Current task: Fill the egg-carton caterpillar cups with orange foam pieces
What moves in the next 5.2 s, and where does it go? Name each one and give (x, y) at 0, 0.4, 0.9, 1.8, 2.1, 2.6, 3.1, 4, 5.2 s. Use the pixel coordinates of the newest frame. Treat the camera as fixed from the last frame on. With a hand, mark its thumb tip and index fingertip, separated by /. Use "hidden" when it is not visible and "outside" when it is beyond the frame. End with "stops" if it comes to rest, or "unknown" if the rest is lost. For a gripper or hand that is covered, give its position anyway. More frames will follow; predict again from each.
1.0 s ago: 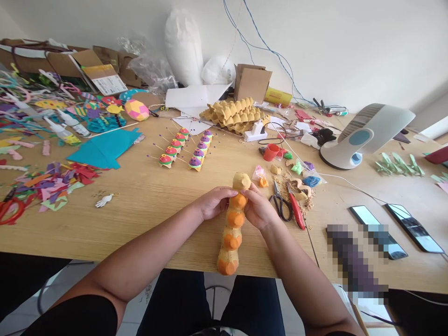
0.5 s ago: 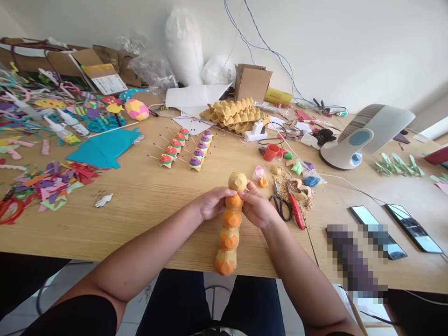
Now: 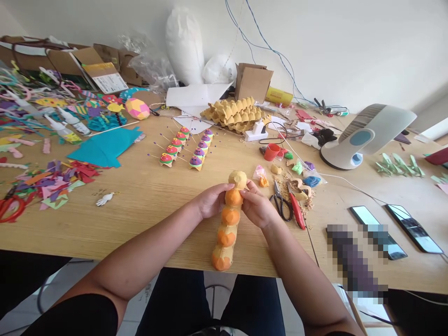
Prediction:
egg-carton caterpillar strip with orange tops: (230, 220) (228, 221) (233, 220) (234, 213) (233, 212) (234, 211) (229, 209) (234, 212) (235, 205)
left hand: (236, 186)/(239, 190) (235, 192)/(238, 193) (238, 189)/(241, 192) (238, 184)/(241, 189) (236, 182)/(240, 186) (234, 178)/(242, 183) (232, 178)/(240, 185) (234, 181)/(242, 185) (236, 184)/(236, 187)
right hand: (240, 190)/(243, 183) (238, 192)/(239, 185) (241, 189)/(243, 183) (239, 186)/(241, 179) (240, 185)/(239, 178) (242, 183)/(239, 175) (238, 191)/(251, 175) (237, 192)/(239, 182) (243, 184)/(244, 174)

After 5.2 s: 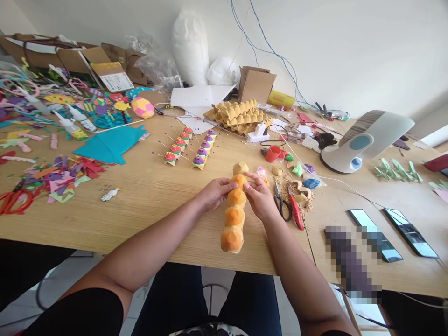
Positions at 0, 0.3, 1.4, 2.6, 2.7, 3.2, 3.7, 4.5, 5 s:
right hand: (244, 183)/(245, 174) (247, 184)/(247, 176) (251, 180)/(250, 177) (241, 187)/(244, 175) (240, 187)/(242, 176) (241, 189)/(241, 177) (247, 183)/(254, 184) (249, 180)/(252, 184) (245, 182)/(248, 185)

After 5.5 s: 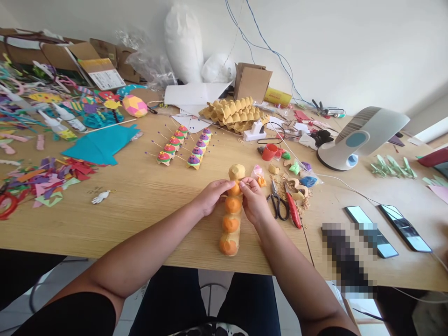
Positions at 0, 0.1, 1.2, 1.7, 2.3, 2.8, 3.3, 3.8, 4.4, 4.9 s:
right hand: (240, 181)/(243, 183) (241, 181)/(244, 182) (241, 181)/(243, 178) (235, 190)/(240, 175) (237, 188)/(237, 175) stops

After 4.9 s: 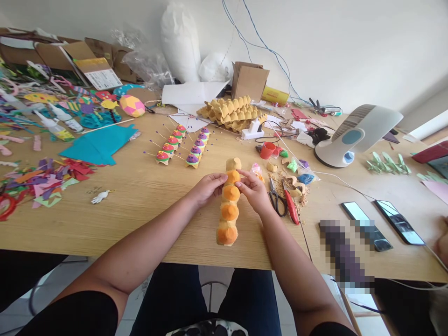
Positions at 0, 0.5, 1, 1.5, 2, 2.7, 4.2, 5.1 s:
small plastic bag of orange foam clay: hidden hidden hidden hidden hidden hidden (260, 178) (238, 182)
left hand: (229, 176)/(232, 179) (229, 176)/(234, 180) (234, 182)/(231, 186) (231, 180)/(234, 186) (232, 181)/(233, 185) (232, 181)/(231, 184) (221, 180)/(226, 172) (229, 180)/(229, 181)
right hand: (235, 183)/(234, 171) (236, 184)/(235, 171) (233, 188)/(237, 178) (239, 181)/(236, 174) (237, 184)/(233, 174) (236, 185)/(234, 172) (256, 179)/(260, 174) (229, 190)/(234, 170)

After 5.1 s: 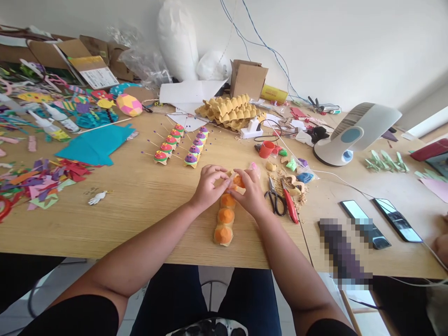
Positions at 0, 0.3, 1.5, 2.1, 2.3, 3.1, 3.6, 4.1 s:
left hand: (228, 179)/(228, 181) (229, 180)/(228, 183) (234, 184)/(233, 187) (227, 179)/(229, 181) (231, 180)/(227, 178) (234, 186)/(236, 178) (237, 191)/(236, 183) (235, 187)/(233, 184)
right hand: (228, 190)/(233, 169) (228, 189)/(232, 172) (233, 184)/(239, 187) (243, 179)/(243, 168) (243, 177)/(244, 176) (243, 181)/(244, 181) (239, 186)/(243, 186) (238, 182)/(241, 188)

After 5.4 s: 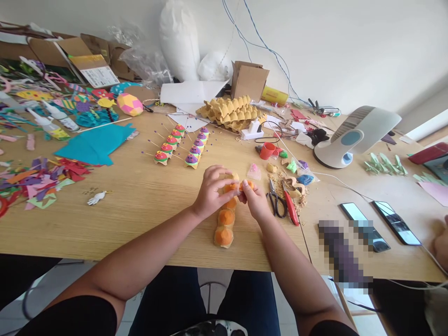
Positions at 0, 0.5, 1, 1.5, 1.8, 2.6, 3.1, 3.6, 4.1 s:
small plastic bag of orange foam clay: (246, 186) (264, 178) (246, 179) (243, 181) (243, 182) (241, 190) (242, 192) stops
small orange foam clay piece: (232, 187) (218, 172) (214, 194) hidden hidden hidden hidden hidden hidden
left hand: (238, 189)/(237, 183) (222, 172)/(220, 172) (225, 178)/(226, 169) (235, 185)/(232, 175) (233, 182)/(234, 177) (235, 185)/(234, 186) (236, 187)/(235, 187) (233, 184)/(233, 186) (235, 186)/(234, 189)
right hand: (243, 180)/(240, 195) (272, 168)/(261, 180) (243, 179)/(240, 177) (238, 181)/(236, 178) (245, 178)/(236, 179) (241, 180)/(241, 182) (240, 181)/(240, 186) stops

